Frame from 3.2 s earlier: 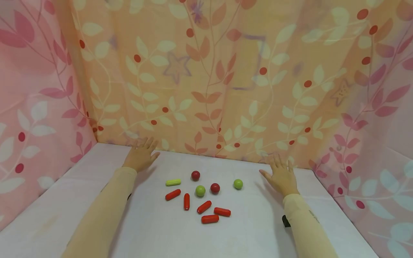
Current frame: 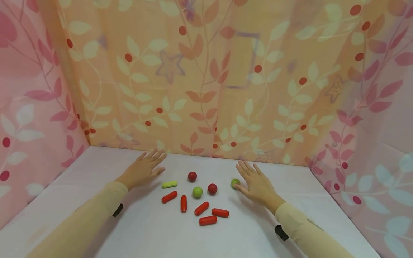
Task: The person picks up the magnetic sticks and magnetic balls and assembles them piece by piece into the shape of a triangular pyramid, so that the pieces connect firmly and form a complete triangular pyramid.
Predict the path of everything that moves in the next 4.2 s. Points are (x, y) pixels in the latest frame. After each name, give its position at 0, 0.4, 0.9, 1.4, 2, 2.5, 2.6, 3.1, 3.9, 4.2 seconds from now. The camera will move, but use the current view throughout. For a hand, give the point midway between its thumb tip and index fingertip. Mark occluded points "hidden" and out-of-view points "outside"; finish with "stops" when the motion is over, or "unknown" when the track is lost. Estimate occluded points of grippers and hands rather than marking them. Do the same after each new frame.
right hand: (235, 176) (230, 181) (225, 186) (219, 189) (216, 189) (215, 187) (215, 187) (217, 184) (216, 181) (214, 182)

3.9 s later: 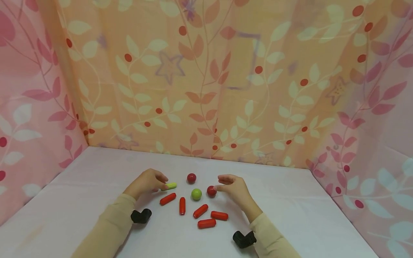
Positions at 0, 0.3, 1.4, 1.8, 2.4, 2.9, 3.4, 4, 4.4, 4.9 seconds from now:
lime green magnetic stick: (170, 186) (170, 186) (172, 183) (175, 180) (181, 180) (188, 181) (194, 185) (195, 187) stops
left hand: (166, 187) (165, 188) (168, 187) (171, 182) (177, 183) (184, 184) (190, 187) (191, 190) stops
right hand: (215, 183) (213, 184) (211, 189) (211, 190) (212, 190) (211, 186) stops

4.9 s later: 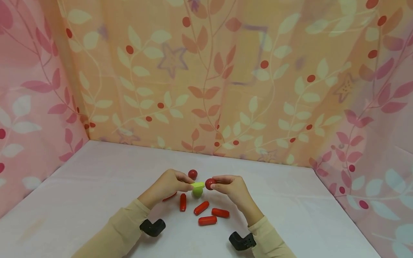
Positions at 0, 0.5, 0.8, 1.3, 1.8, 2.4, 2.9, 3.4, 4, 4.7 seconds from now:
lime green magnetic stick: (197, 186) (198, 185) (199, 184) (200, 185) (203, 184) (210, 181) (211, 181) (211, 182) (210, 184) (206, 187)
red magnetic ball: (210, 184) (210, 183) (211, 184) (212, 186) (217, 185) (223, 183) (223, 184) (224, 184) (223, 185) (218, 188)
green magnetic ball: (197, 191) (197, 191) (197, 191) (197, 191) (197, 191) (197, 191) (197, 191) (198, 191) (191, 186) (189, 186)
left hand: (193, 188) (194, 187) (194, 184) (195, 184) (196, 178) (195, 182) (198, 188) (199, 191) (193, 186) (190, 185)
right hand: (211, 182) (210, 182) (211, 182) (212, 185) (216, 183) (223, 181) (223, 183) (224, 183) (223, 184) (218, 186)

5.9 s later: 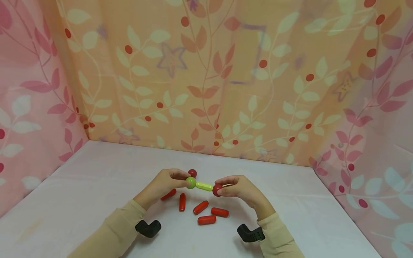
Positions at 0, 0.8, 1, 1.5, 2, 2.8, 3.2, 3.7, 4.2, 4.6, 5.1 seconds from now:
lime green magnetic stick: (205, 186) (207, 192) (208, 194) stops
red magnetic ball: (217, 190) (220, 199) (222, 202) (221, 207) stops
green magnetic ball: (191, 183) (194, 185) (196, 188) (197, 190) stops
left hand: (190, 181) (193, 184) (195, 186) (196, 188) (196, 188) (185, 182) (174, 184) (168, 189) (168, 193) stops
right hand: (216, 188) (211, 195) (210, 197) stops

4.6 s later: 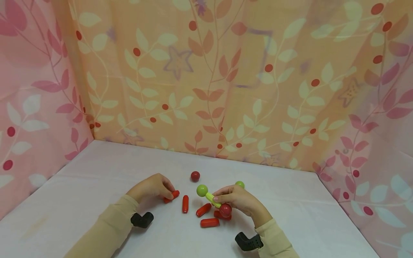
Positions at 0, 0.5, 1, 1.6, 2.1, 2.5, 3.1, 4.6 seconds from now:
green magnetic ball: (202, 191) (203, 189) (204, 188) (207, 183) (206, 181) (206, 182) (205, 181) (209, 184)
red magnetic stick: (172, 196) (171, 194) (177, 189) (186, 192) (194, 193) (196, 194) (198, 192) (200, 194)
left hand: (171, 197) (170, 196) (176, 191) (186, 194) (194, 194) (196, 195) (198, 193) (201, 195)
right hand: (211, 199) (212, 199) (213, 198) (214, 193) (214, 192) stops

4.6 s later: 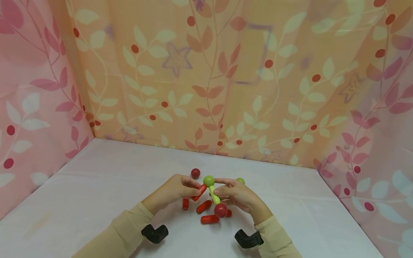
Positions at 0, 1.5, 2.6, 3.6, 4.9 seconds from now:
lime green magnetic stick: (214, 195) (219, 184) (222, 182) (226, 178) (223, 180)
red magnetic ball: (221, 211) (222, 199) (223, 197) stops
green magnetic ball: (208, 181) (217, 172) (221, 170) stops
red magnetic stick: (200, 191) (206, 179) (210, 177) (214, 171) (211, 174)
left hand: (201, 192) (187, 177) (196, 173) (195, 178) (195, 180)
right hand: (212, 187) (220, 177) (224, 175) stops

